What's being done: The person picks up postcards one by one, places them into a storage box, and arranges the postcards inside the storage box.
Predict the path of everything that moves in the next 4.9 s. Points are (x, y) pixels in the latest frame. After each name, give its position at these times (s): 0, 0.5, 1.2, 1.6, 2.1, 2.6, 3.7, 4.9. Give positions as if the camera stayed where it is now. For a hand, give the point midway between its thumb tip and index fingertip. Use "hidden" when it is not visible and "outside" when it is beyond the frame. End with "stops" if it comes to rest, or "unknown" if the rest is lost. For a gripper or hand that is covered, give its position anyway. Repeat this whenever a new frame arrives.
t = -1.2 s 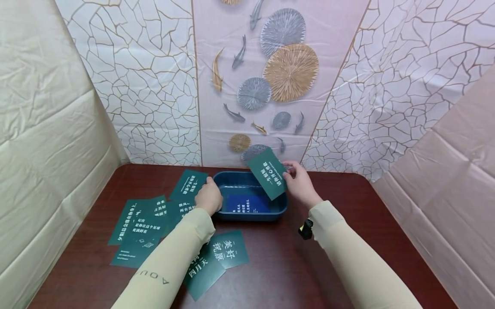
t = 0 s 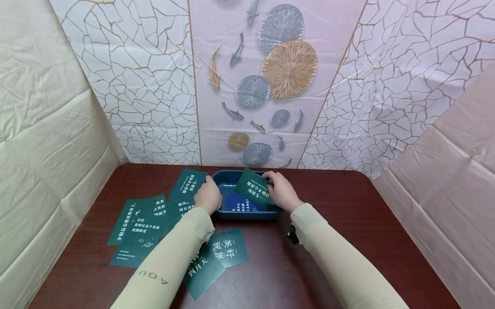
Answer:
green postcard with two lines of text: (254, 188) (251, 191) (246, 197) (246, 198) (246, 200) stops
left hand: (219, 184) (219, 184) (219, 184) (219, 184) (219, 183) (219, 183) (219, 184) (208, 203)
right hand: (269, 181) (266, 184) (261, 190) (260, 191) (259, 193) (258, 195) (259, 196) (284, 190)

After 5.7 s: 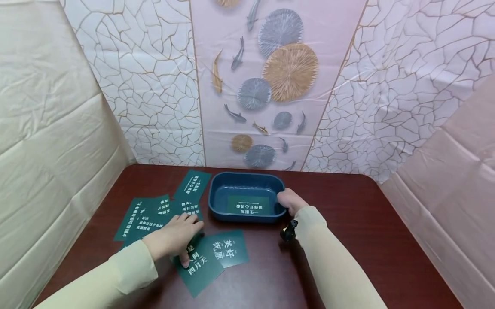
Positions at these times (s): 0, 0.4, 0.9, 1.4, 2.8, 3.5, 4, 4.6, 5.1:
green postcard reading 你是人间四月天: (196, 263) (195, 262) (199, 259) (201, 259) (197, 260) (220, 238) (232, 209) (240, 188) (247, 187)
left hand: (204, 244) (201, 246) (201, 246) (200, 245) (197, 240) (213, 220) (221, 199) (229, 181) (238, 180)

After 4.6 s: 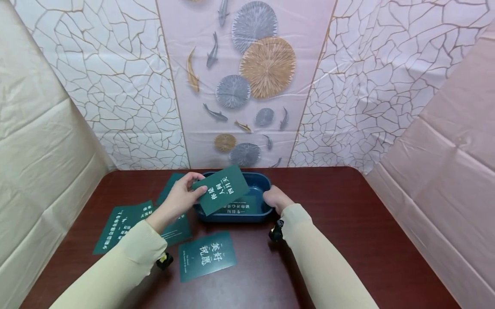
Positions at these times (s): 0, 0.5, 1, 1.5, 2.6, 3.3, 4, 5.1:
green postcard reading 你是人间四月天: (220, 190) (228, 188) (230, 196) (236, 199) (239, 205) stops
left hand: (212, 182) (222, 181) (225, 186) (226, 191) (231, 199) (230, 200) (233, 200) (223, 195)

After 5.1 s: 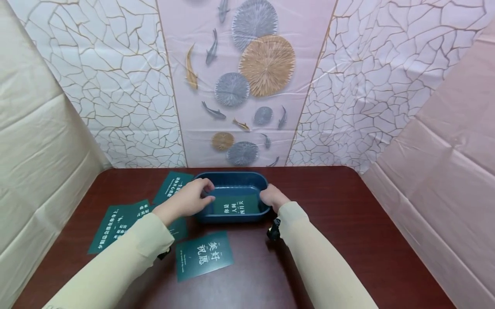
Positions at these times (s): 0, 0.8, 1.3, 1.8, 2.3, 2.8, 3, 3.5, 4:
left hand: (221, 194) (196, 234) (198, 248) (194, 252) (193, 251) (193, 255) (192, 253) (191, 251) (194, 248)

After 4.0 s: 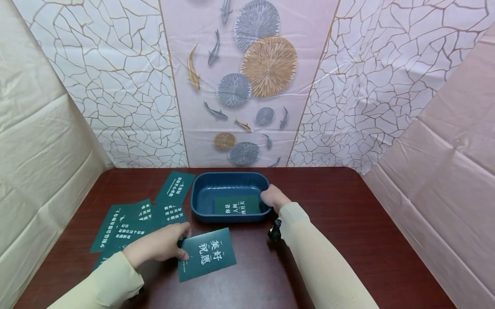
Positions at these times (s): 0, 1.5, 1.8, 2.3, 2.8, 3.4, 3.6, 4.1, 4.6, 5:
green postcard reading 美好祝愿: (207, 254) (223, 205) (225, 190) (231, 194) (237, 201) (240, 204) stops
left hand: (196, 247) (212, 191) (215, 178) (224, 182) (227, 191) (232, 195) (232, 197) (231, 200) stops

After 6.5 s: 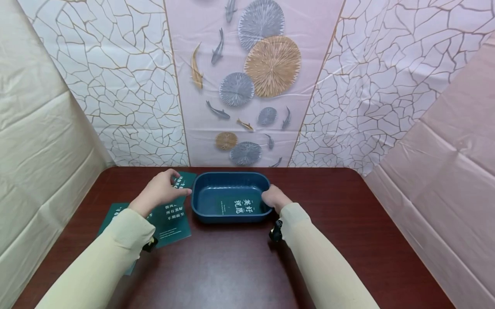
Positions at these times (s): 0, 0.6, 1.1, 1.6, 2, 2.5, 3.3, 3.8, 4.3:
green postcard with two lines of text: (182, 181) (182, 181) (178, 186) (179, 186) (179, 186) (179, 186) (179, 182) (173, 170) (183, 165)
left hand: (191, 183) (175, 189) (175, 193) (176, 195) (175, 196) (175, 196) (170, 185) (159, 170) (167, 166)

